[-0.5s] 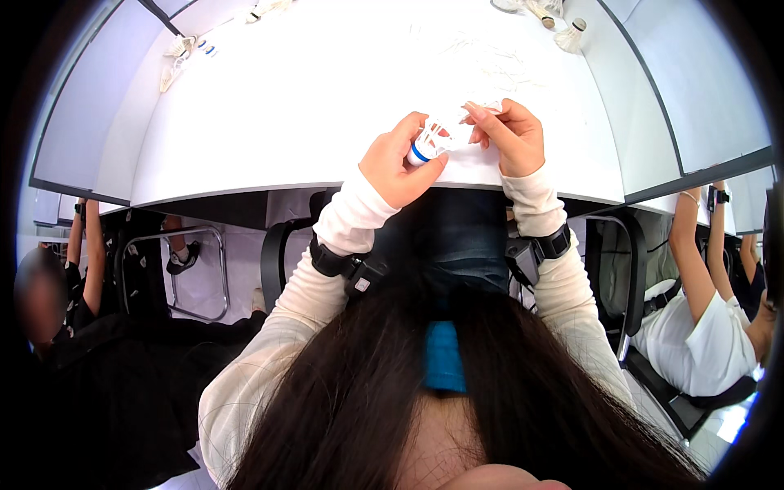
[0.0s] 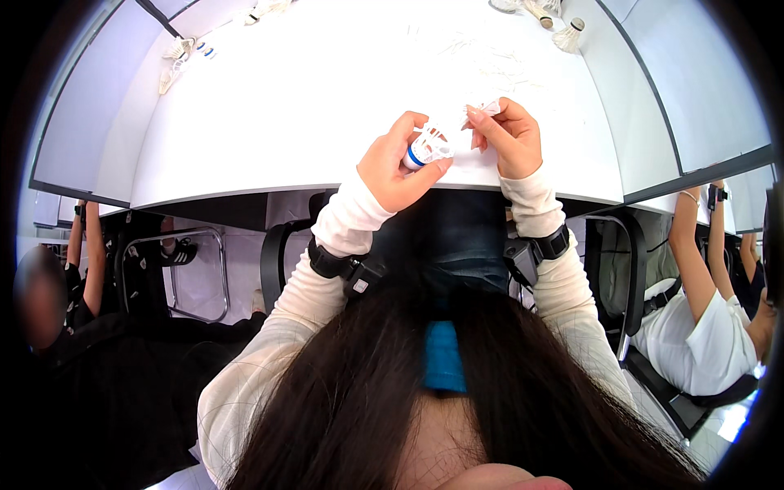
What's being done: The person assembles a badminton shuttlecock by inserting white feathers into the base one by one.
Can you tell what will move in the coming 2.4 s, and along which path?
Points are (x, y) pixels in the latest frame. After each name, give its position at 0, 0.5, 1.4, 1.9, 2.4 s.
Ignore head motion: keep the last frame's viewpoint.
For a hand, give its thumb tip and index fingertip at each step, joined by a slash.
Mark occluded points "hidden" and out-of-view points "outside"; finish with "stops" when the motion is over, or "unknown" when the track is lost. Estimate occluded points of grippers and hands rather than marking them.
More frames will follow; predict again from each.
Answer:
white feather: (483, 111) (479, 124) (460, 133) (460, 132) (456, 143)
left hand: (446, 163)/(431, 133) (444, 154)/(426, 143) (438, 165)/(428, 137) (436, 163)/(429, 140) (443, 181)/(433, 148)
right hand: (472, 115)/(471, 115) (466, 125)/(474, 139) (456, 137)/(465, 147) (472, 124)/(471, 138) (466, 137)/(465, 140)

